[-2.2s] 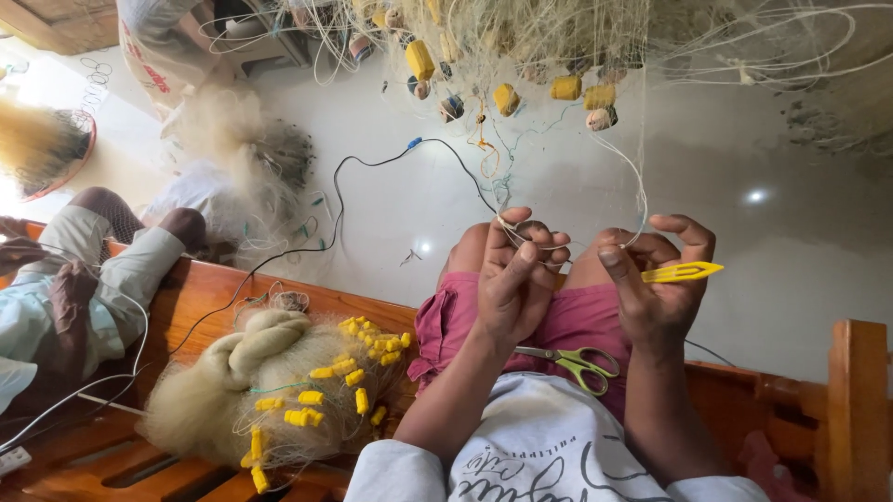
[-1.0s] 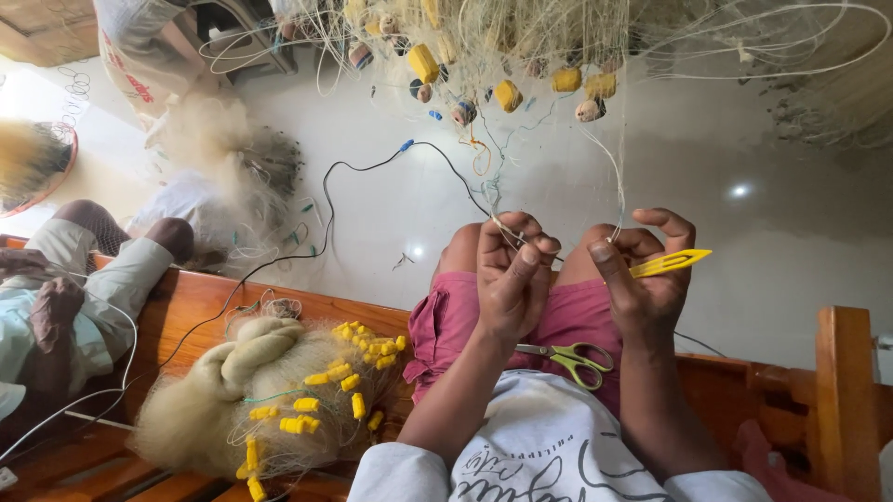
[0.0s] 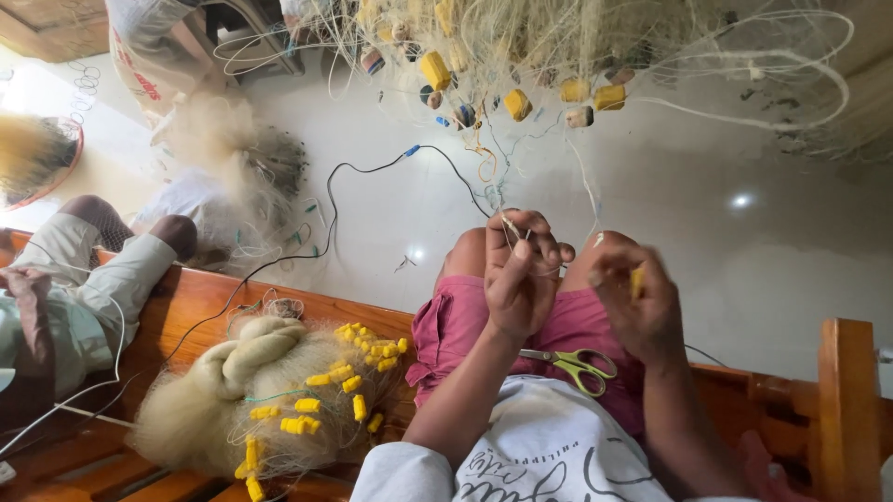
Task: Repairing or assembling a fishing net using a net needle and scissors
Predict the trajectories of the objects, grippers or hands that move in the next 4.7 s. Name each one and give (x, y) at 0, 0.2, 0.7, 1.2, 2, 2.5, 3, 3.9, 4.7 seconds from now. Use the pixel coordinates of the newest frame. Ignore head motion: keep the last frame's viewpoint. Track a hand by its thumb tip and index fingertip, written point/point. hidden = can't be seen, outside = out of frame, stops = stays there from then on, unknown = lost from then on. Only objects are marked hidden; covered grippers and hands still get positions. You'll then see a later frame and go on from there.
yellow net needle: (636, 283) (585, 344) (576, 356) (669, 306) (612, 329) (610, 311) (634, 308) (622, 300) (622, 297)
green-handled scissors: (567, 363) (567, 363) (566, 359) (640, 282) (612, 315) (599, 283) (622, 277) (593, 288) (604, 282)
fishing net edge with white cord: (511, 227) (510, 234) (517, 239) (492, 250) (464, 262) (489, 253) (510, 256) (494, 254) (508, 263)
left hand: (522, 245)/(518, 218) (531, 251)/(521, 229) (534, 247)/(543, 251) (552, 251)/(515, 263) (530, 260)/(487, 277) (553, 246)/(518, 262) (560, 254)/(534, 272) (558, 251)/(524, 275) (575, 261)/(540, 286)
right hand: (596, 275)/(607, 262) (591, 359)/(586, 343) (590, 378)/(580, 345) (637, 315)/(660, 286) (558, 321)/(567, 313) (566, 307)/(583, 274) (584, 295)/(608, 260) (582, 297)/(609, 256) (596, 296)/(619, 254)

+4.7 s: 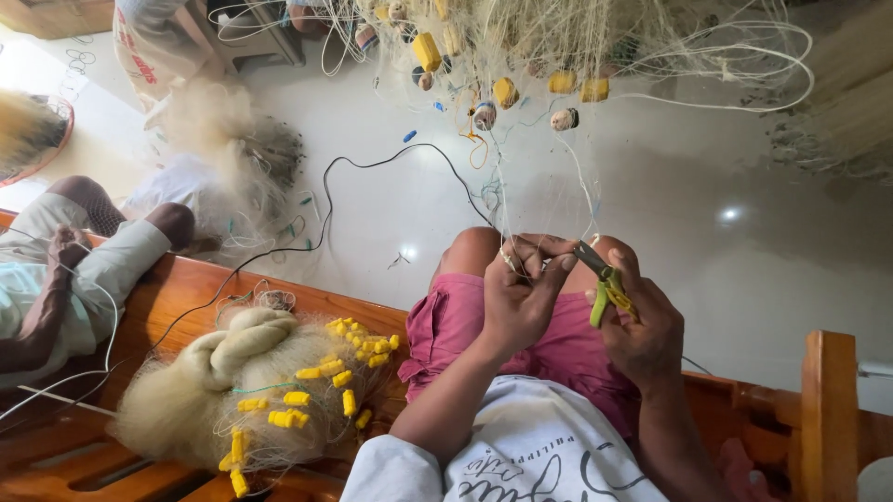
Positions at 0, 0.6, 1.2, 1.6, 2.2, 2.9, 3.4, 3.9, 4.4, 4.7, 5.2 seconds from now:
yellow net needle: (618, 297) (625, 307) (689, 271) (695, 252) (654, 251) (601, 262) (604, 265) (616, 263) (558, 378) (602, 320) (660, 243)
green-handled scissors: (604, 279) (612, 284) (694, 225) (701, 219) (645, 214) (585, 240) (588, 243) (599, 241) (539, 370) (548, 368) (548, 368)
fishing net edge with white cord: (509, 258) (522, 266) (531, 250) (504, 216) (487, 227) (480, 232) (488, 238) (492, 230) (470, 223) (514, 230) (578, 260)
left hand: (575, 258)/(539, 282) (586, 268)/(554, 295) (551, 240)/(589, 256) (494, 206)/(521, 203) (493, 218)/(503, 203) (482, 240)/(494, 243) (498, 247)/(506, 254) (500, 238)/(510, 245) (489, 225)/(479, 221) (545, 241)/(526, 236) (620, 285)/(584, 263)
right hand: (592, 295)/(617, 254) (596, 304)/(620, 262) (634, 252)/(653, 222) (619, 226)/(661, 202) (594, 241)/(628, 202) (589, 245)/(590, 212) (596, 246)/(595, 215) (591, 248)/(608, 215) (577, 387)/(551, 357) (595, 333)/(582, 309) (673, 257)/(680, 251)

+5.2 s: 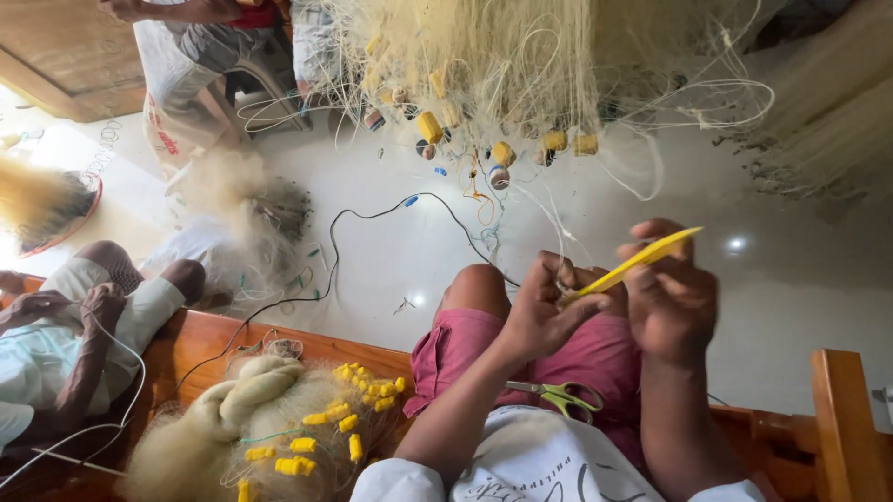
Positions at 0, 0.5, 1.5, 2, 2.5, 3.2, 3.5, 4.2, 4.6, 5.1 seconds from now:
yellow net needle: (632, 262) (778, 241) hidden hidden hidden (589, 253) (568, 233) (564, 258) (555, 268) (556, 274)
fishing net edge with white cord: (562, 283) (512, 270) (493, 266) (485, 268) (482, 276) (480, 280) (482, 282) (483, 284) (485, 294) (489, 300)
left hand: (602, 304)/(568, 285) (552, 279)/(519, 277) (531, 268)/(501, 262) (523, 270)/(494, 265) (522, 278)/(491, 277) (509, 280)/(496, 287) (516, 284)/(500, 287) (512, 272)/(498, 289) (516, 285)/(494, 303) (524, 297)/(499, 310)
right hand: (646, 275)/(650, 268) (806, 240)/(787, 227) unknown

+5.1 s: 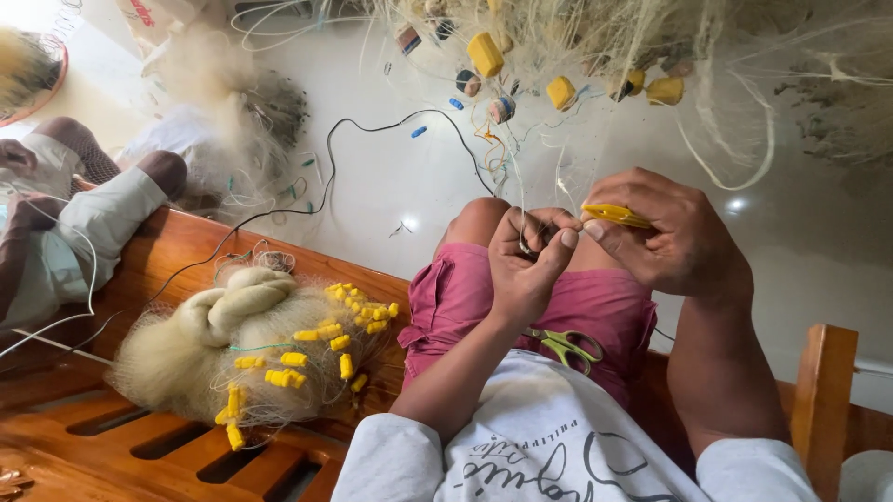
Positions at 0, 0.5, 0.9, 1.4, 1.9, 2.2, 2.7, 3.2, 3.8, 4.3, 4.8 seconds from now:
yellow net needle: (615, 215) (619, 208) (640, 209) (601, 209) (571, 316) (590, 277) (588, 207) (734, 359) (577, 280) (574, 269) (681, 324)
fishing net edge with white cord: (525, 236) (523, 231) (507, 225) (515, 225) (526, 221) (516, 208) (510, 206) (517, 207) (513, 212) (529, 214) (515, 213)
left hand: (567, 237)/(534, 248) (565, 228)/(531, 245) (554, 220)/(516, 240) (576, 225)/(532, 238) (581, 218)/(538, 233) (575, 206)/(529, 224) (570, 202)/(522, 224) (567, 208)/(523, 221) (571, 204)/(528, 219) (582, 212)/(537, 224) (555, 211)/(527, 226)
right hand: (590, 224)/(587, 208) (591, 219)/(586, 205) (654, 219)/(615, 186) (614, 204)/(606, 191) (546, 341)/(567, 341) (599, 293)/(588, 280) (604, 218)/(598, 205) (722, 353)/(731, 339) (565, 282)/(550, 303) (558, 267)/(565, 291) (642, 326)/(630, 316)

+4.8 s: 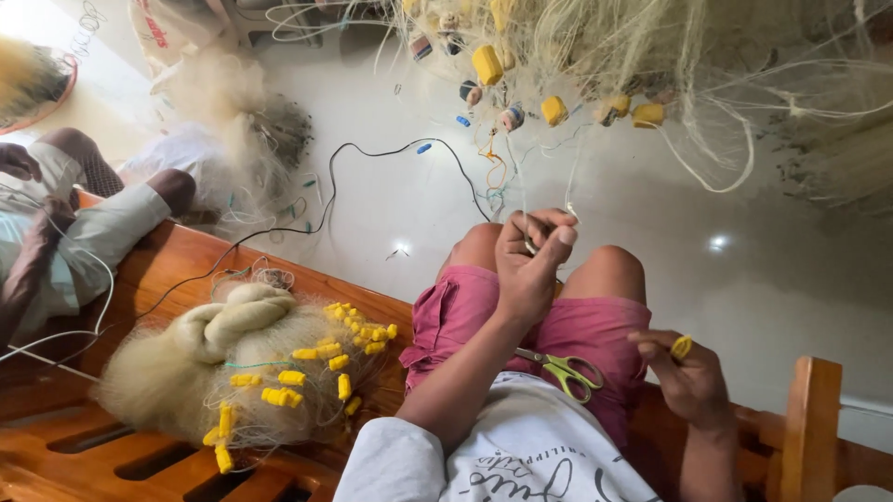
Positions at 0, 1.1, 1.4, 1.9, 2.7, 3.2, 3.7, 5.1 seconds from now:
yellow net needle: (681, 347) (606, 212) (604, 224) (729, 318) (668, 441) (608, 212) (685, 273) (581, 318)
fishing net edge with white cord: (529, 234) (542, 220) (555, 215) (534, 207) (553, 232) (534, 213) (543, 202) (469, 226)
left hand: (567, 233)/(540, 246) (558, 212)/(545, 226) (580, 212)/(562, 229) (552, 207)/(533, 220) (583, 237)/(566, 243) (541, 208)/(531, 222) (560, 200)/(552, 222) (457, 198)/(466, 202)
right hand: (643, 348)/(631, 338) (604, 227)/(621, 186) (601, 229)/(608, 202) (710, 328)/(713, 306) (647, 444)/(616, 383) (609, 210)/(615, 190) (689, 257)/(688, 225) (581, 329)/(557, 298)

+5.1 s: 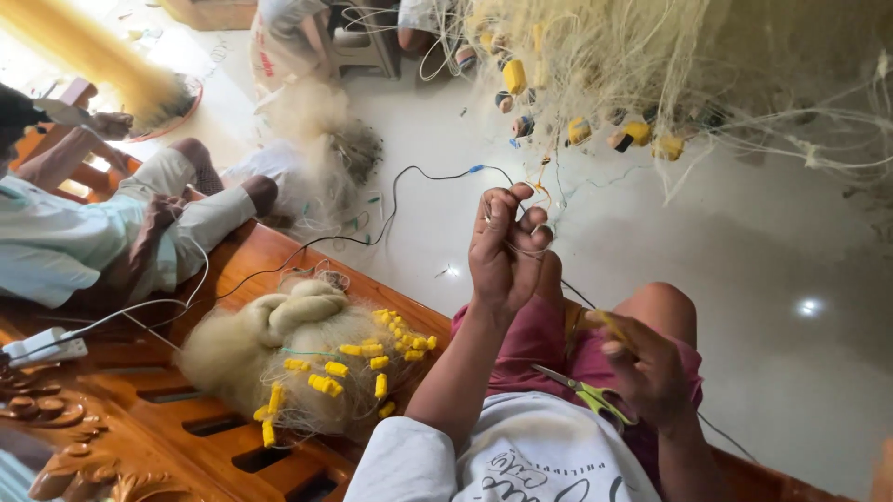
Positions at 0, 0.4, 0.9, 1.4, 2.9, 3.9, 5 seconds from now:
yellow net needle: (614, 332) (581, 224) (685, 243) (576, 347) (608, 335) (698, 405) (592, 213)
fishing net edge with white cord: (511, 230) (514, 216) (551, 238) (545, 246) (517, 242) (507, 249) (560, 208)
left hand: (502, 204)/(510, 208) (514, 212)/(523, 215) (574, 230)/(576, 233) (575, 251)/(561, 246) (543, 246)/(534, 237) (534, 256)/(525, 253) (583, 203)/(580, 212)
right hand: (612, 342)/(593, 311) (604, 236)/(596, 232) (659, 230)/(665, 214) (594, 365)/(574, 346) (594, 340)/(590, 323) (633, 387)/(621, 384) (588, 225)/(595, 189)

